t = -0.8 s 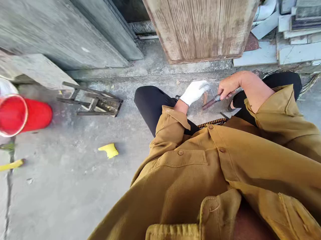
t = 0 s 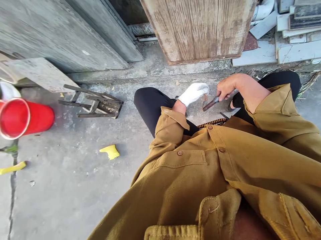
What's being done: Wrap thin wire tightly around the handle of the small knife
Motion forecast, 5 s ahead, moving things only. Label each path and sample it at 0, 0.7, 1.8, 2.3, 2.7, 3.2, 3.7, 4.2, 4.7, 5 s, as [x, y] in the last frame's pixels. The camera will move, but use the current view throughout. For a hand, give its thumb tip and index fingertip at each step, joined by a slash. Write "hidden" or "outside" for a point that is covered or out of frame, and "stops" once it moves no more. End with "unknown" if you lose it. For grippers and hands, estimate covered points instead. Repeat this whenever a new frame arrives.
small knife with wire-wrapped wooden handle: [215, 101] [215, 74] [213, 94] [213, 13] [206, 73] [214, 53] [206, 68] [217, 63] [215, 52] [220, 45]
curved brown wooden piece: [205, 99] [207, 99] [200, 109] [196, 95] [197, 90] [198, 93] [201, 88] [205, 85] [205, 92] [202, 89]
left hand: [208, 90]/[206, 94] [213, 90]/[210, 95] [200, 79]/[199, 83] [209, 63]/[206, 70] [197, 59]/[196, 63] [212, 73]/[208, 79] [206, 61]/[202, 67] [207, 60]/[204, 66] [208, 65]/[206, 71] [212, 72]/[209, 77]
right hand: [221, 100]/[224, 101] [218, 79]/[223, 81] [216, 96]/[222, 95] [212, 27]/[214, 36] [209, 76]/[210, 78] [215, 58]/[218, 61] [207, 72]/[214, 74] [218, 68]/[224, 69] [213, 57]/[221, 63] [219, 55]/[225, 58]

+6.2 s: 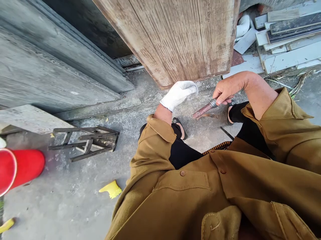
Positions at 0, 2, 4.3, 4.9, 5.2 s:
small knife with wire-wrapped wooden handle: [212, 103] [219, 81] hidden [208, 70] [203, 73]
thin wire: hidden [215, 94] [205, 92] [204, 90] [202, 91]
curved brown wooden piece: [206, 116] [205, 112] [204, 110] stops
left hand: [198, 90]/[197, 93] [213, 92]/[214, 87] [203, 79]/[203, 81] [204, 88]/[203, 85] [199, 86]/[202, 86]
right hand: [215, 109]/[223, 105] [230, 79]/[220, 92] unknown

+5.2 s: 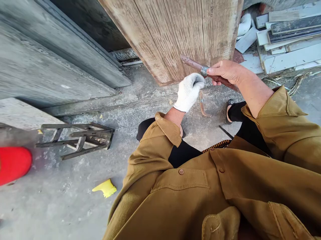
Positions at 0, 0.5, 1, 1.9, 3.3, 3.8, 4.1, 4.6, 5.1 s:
small knife with wire-wrapped wooden handle: [205, 70] [213, 59] [210, 59] [209, 103] [215, 133] stops
thin wire: [202, 89] [195, 82] [195, 83] [196, 101] [200, 90] [200, 93] [201, 95] [207, 94] [207, 95]
curved brown wooden piece: [202, 107] [201, 109] [200, 109] [201, 114] stops
left hand: [200, 84]/[203, 84] [192, 72]/[190, 66] [199, 71]/[196, 73] [199, 97]/[198, 97] [187, 74]/[199, 79] [191, 78]/[200, 77] [201, 80]/[208, 86] [208, 97]/[206, 99] [202, 99]/[203, 100]
right hand: [203, 71]/[207, 79] [212, 60]/[211, 68] [209, 56]/[207, 68] [211, 107]/[209, 105] [197, 93]/[198, 91] [202, 96]/[199, 92] [199, 99]/[200, 98] [203, 94]/[207, 93] [204, 96]/[207, 95]

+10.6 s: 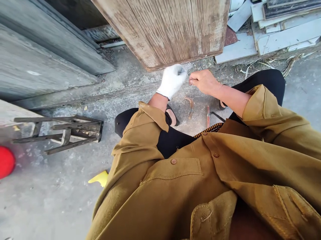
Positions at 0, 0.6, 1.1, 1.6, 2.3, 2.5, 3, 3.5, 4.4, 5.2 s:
thin wire: [189, 77] [194, 68] [192, 68] [194, 70] [195, 71] [194, 71] [194, 69] [196, 72] [194, 71] [186, 83]
left hand: [189, 74]/[185, 76] [187, 65]/[184, 72] [187, 63]/[184, 72] [191, 75]/[192, 70] [192, 76]/[192, 76] [189, 75]/[191, 75] [189, 75]/[191, 75] [190, 80]/[190, 79] [186, 77]/[189, 80] [187, 89]/[185, 91]
right hand: [192, 76]/[192, 79] [196, 61]/[201, 66] [192, 63]/[199, 68] unknown

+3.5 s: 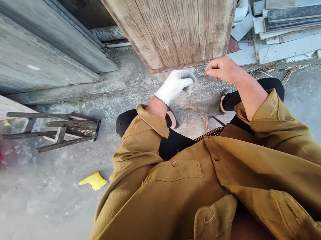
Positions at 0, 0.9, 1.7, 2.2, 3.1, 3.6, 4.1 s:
thin wire: [201, 77] [199, 76] [190, 87] [193, 92] [192, 88] [194, 89] [194, 90]
left hand: [194, 84]/[195, 83] [192, 81]/[193, 84] [191, 93]/[189, 94] [187, 94]/[189, 95] [189, 91]/[189, 94] [188, 92]/[190, 93] [190, 93]/[192, 95]
right hand: [201, 75]/[207, 76] [197, 74]/[203, 76] [189, 87]/[186, 84] [185, 93]/[195, 94] [193, 87]/[193, 90] [188, 89]/[197, 91] [191, 91]/[196, 90]

